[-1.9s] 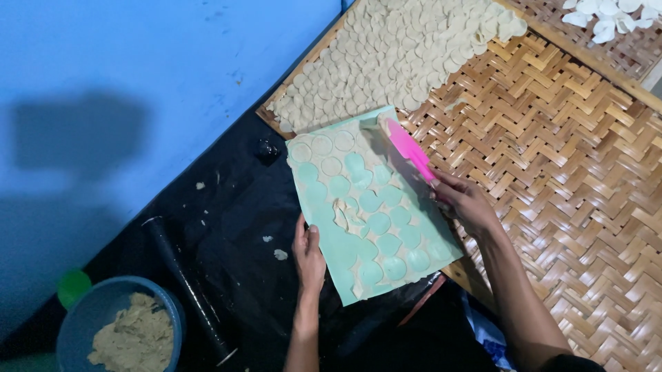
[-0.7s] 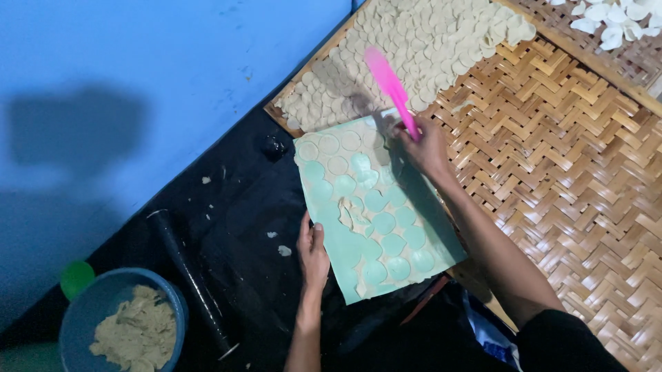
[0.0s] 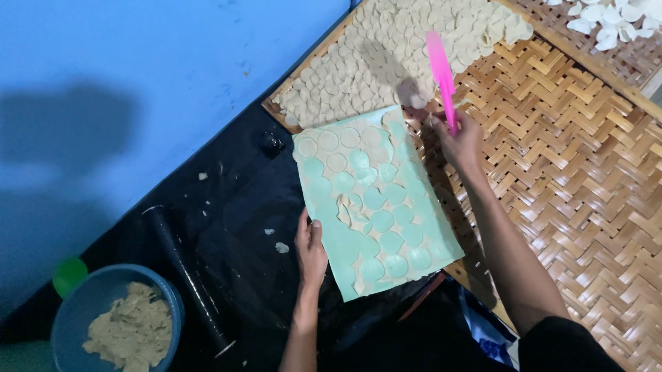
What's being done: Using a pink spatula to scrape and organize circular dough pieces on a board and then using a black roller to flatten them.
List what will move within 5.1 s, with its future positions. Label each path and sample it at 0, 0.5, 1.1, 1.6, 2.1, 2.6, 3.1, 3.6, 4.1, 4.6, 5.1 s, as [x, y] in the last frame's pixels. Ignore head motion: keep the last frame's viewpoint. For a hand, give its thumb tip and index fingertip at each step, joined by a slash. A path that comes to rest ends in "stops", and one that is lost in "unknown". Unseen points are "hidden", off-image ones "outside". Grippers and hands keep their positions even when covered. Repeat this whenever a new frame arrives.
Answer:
pink spatula: [443, 79] [402, 78] [407, 77] [413, 79] [362, 187] [339, 189] [339, 219] [346, 220] [358, 210] [340, 183] [334, 188]
mint green plastic sheet: [374, 204] [376, 204] [376, 204] [385, 214] [373, 238] [374, 233] [369, 227] [368, 224] [372, 226] [375, 231] [380, 231]
round dough piece: [432, 118] [419, 104] [419, 107] [421, 115] hidden hidden hidden hidden hidden hidden hidden
round dough piece: [306, 147] [306, 147] [306, 147] [306, 147] [306, 147] [306, 147] [306, 147] [306, 147] [306, 147] [306, 147] [293, 187]
left hand: [317, 221]/[312, 205] [319, 222]/[314, 205] [318, 221]/[315, 205] [320, 213]/[324, 206] [306, 244]/[313, 234] [319, 241]/[302, 229] [323, 239]/[288, 226] [333, 240]/[281, 229] [328, 242]/[285, 228] [333, 250]/[288, 230] [338, 251]/[293, 229]
right hand: [434, 121]/[440, 117] [425, 111]/[427, 101] [433, 108]/[428, 103] [428, 108]/[432, 98] [396, 202]/[396, 195] [373, 213]/[364, 193] [382, 235]/[370, 217] [388, 230]/[372, 214] [403, 227]/[386, 209] [377, 211]/[367, 188] [372, 210]/[361, 192]

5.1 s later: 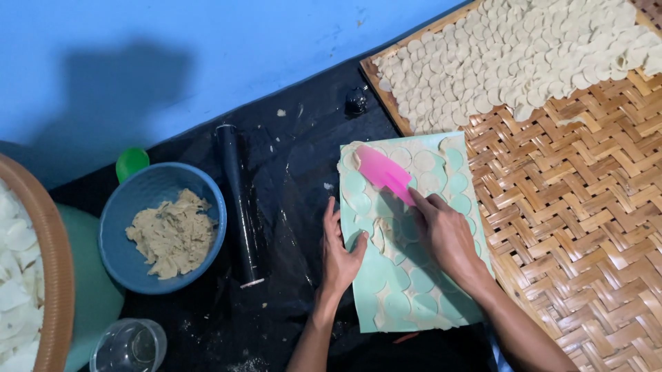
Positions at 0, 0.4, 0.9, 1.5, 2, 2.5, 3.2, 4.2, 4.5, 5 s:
pink spatula: [387, 174] [392, 175] [479, 162] [470, 166] [482, 163] [382, 171] [374, 173] [374, 176] [453, 157] [478, 160]
mint green plastic sheet: [415, 232] [415, 241] [384, 263] [375, 258] [372, 249] [373, 243] [374, 242] [376, 241] [370, 244] [370, 243]
round dough piece: [353, 159] [356, 157] [445, 133] [439, 143] [436, 145] [436, 145] [436, 145] [436, 145] hidden hidden
round dough piece: [355, 165] [355, 165] [355, 165] [355, 165] [355, 165] [355, 165] [355, 165] [343, 157] [423, 127] [445, 134]
leftover dough scraps: [385, 238] [385, 238] [361, 269] [352, 260] [349, 245] stops
left hand: [366, 235]/[331, 198] [363, 239]/[326, 201] [337, 271]/[335, 254] [331, 272]/[325, 247] [329, 260]/[322, 232] [326, 258]/[318, 232] stops
right hand: [416, 210]/[412, 188] [424, 217]/[420, 199] [495, 200]/[499, 188] [490, 204]/[490, 187] [498, 208]/[502, 190] [413, 211]/[408, 186] [408, 211]/[402, 185] [409, 215]/[400, 198] [471, 200]/[473, 184] [497, 198]/[501, 184]

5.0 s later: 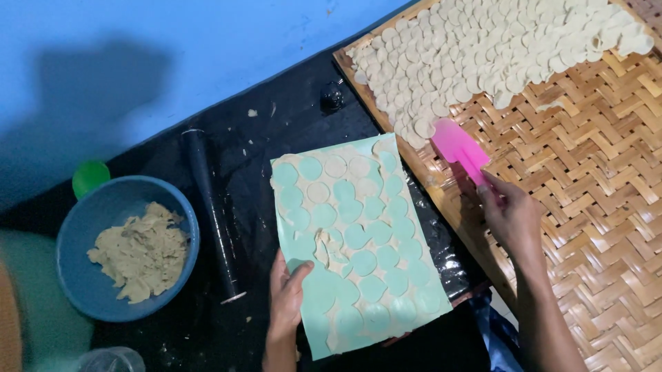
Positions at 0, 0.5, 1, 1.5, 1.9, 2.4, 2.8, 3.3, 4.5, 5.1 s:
pink spatula: [462, 151] [408, 167] [379, 174] [372, 179] [383, 176] [470, 144] [472, 144] [386, 183] [353, 199] [452, 155]
round dough piece: [335, 165] [335, 165] [335, 165] [337, 167] [346, 163] [443, 118] [438, 122] [441, 122] [441, 122] hidden
round dough piece: [318, 192] [318, 192] [318, 192] [318, 192] [318, 192] [318, 192] [318, 192] [318, 192] [315, 194] [421, 134]
right hand: [483, 190]/[488, 175] [444, 206]/[442, 182] [414, 212]/[409, 189] [407, 212]/[402, 192] [418, 217]/[411, 201] [485, 186]/[489, 172] [488, 189]/[492, 169] [422, 223]/[418, 198] [391, 228]/[383, 209] [470, 198]/[473, 182]

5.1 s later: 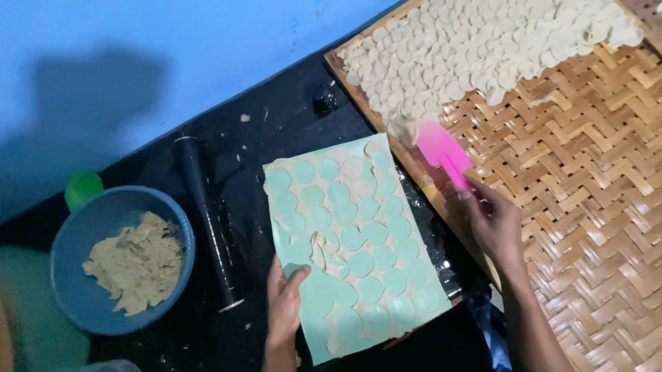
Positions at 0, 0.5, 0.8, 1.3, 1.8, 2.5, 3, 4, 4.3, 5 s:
pink spatula: [444, 153] [473, 137] [473, 129] [400, 177] [386, 178] [395, 175] [473, 128] [402, 187] [406, 190] [392, 198]
round dough piece: [411, 133] [442, 116] [442, 114] [442, 114] [442, 114] [442, 114] hidden hidden hidden hidden
round dough piece: [353, 167] [353, 167] [353, 167] [353, 167] [356, 168] [363, 160] [447, 105] stops
right hand: [463, 195]/[465, 179] [486, 176]/[492, 160] [490, 183]/[490, 154] [430, 214]/[427, 191] [419, 214]/[413, 192] [430, 216]/[421, 201] [490, 169]/[497, 155] [442, 223]/[436, 201] [440, 227]/[435, 205] [424, 232]/[421, 216]

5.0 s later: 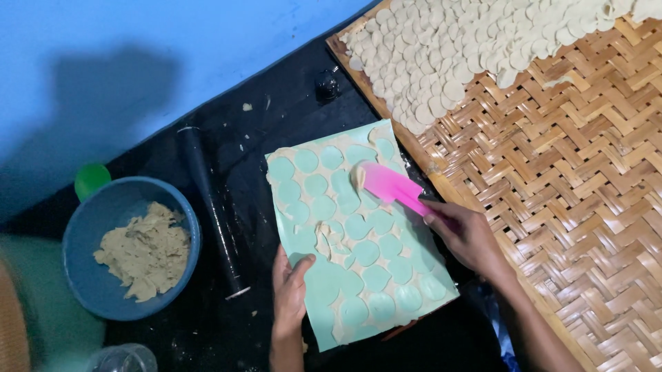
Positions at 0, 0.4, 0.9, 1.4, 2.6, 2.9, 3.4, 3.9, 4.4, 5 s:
pink spatula: [393, 187] [400, 184] [404, 189] [487, 113] [387, 169] [380, 173] [382, 173] [353, 252] [370, 258] [360, 200]
mint green plastic sheet: [358, 234] [356, 235] [355, 236] [363, 235] [269, 225] [264, 228] [274, 214] [272, 208] [247, 216] [243, 214]
round dough piece: [359, 179] [368, 170] [371, 175] [470, 89] hidden hidden hidden hidden hidden hidden
leftover dough scraps: [330, 241] [330, 241] [330, 241] [330, 241] [285, 217] [280, 217] [287, 209] [305, 220] [311, 219] [306, 215]
left hand: [313, 257]/[302, 230] [312, 259]/[303, 231] [312, 259]/[303, 232] [312, 258]/[300, 233] [268, 232]/[250, 212] [265, 230]/[242, 212] [266, 225]/[242, 208] [268, 225]/[243, 210] [266, 227]/[239, 216] [267, 228]/[241, 218]
right hand: [426, 221]/[423, 204] [438, 221]/[429, 207] [442, 229]/[432, 210] [505, 158]/[511, 141] [425, 205]/[416, 179] [412, 211]/[405, 190] [423, 207]/[411, 183] [408, 287]/[388, 257] [419, 302]/[398, 267] [416, 227]/[395, 205]

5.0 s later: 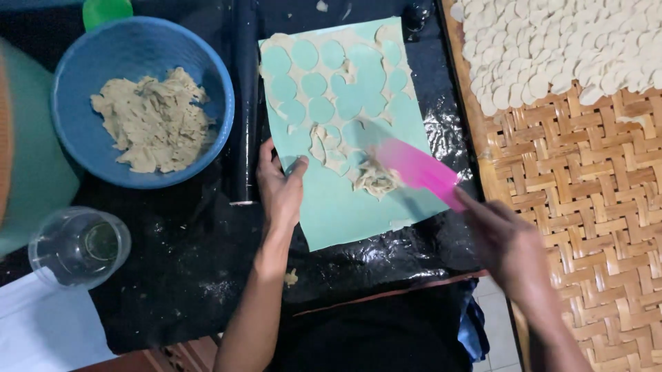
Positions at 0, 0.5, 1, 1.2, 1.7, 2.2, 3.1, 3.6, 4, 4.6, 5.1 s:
pink spatula: [421, 172] [407, 200] [417, 211] [369, 158] [418, 162] [433, 81] [406, 118] [389, 110] [342, 81] [425, 129] [458, 201]
leftover dough scraps: [352, 163] [348, 166] [349, 168] [334, 148] [338, 140] [348, 140] [353, 143] [357, 143] [359, 146] [354, 148] [346, 150]
left hand: [306, 159]/[282, 136] [306, 161]/[284, 138] [308, 160]/[286, 138] [308, 162]/[285, 138] [308, 165]/[288, 141] [314, 165]/[287, 139] [319, 170]/[293, 143] [321, 172]/[300, 142] [323, 172]/[303, 141] [321, 172]/[300, 138] [316, 168]/[296, 136]
right hand: [466, 223]/[458, 192] [464, 240]/[453, 222] [461, 234]/[448, 213] [403, 192]/[396, 174] [471, 211]/[461, 173] [466, 118]/[462, 113] [454, 154]/[448, 137] [442, 133]/[430, 120] [387, 105]/[379, 90] [470, 179]/[463, 167] [519, 229]/[520, 213]

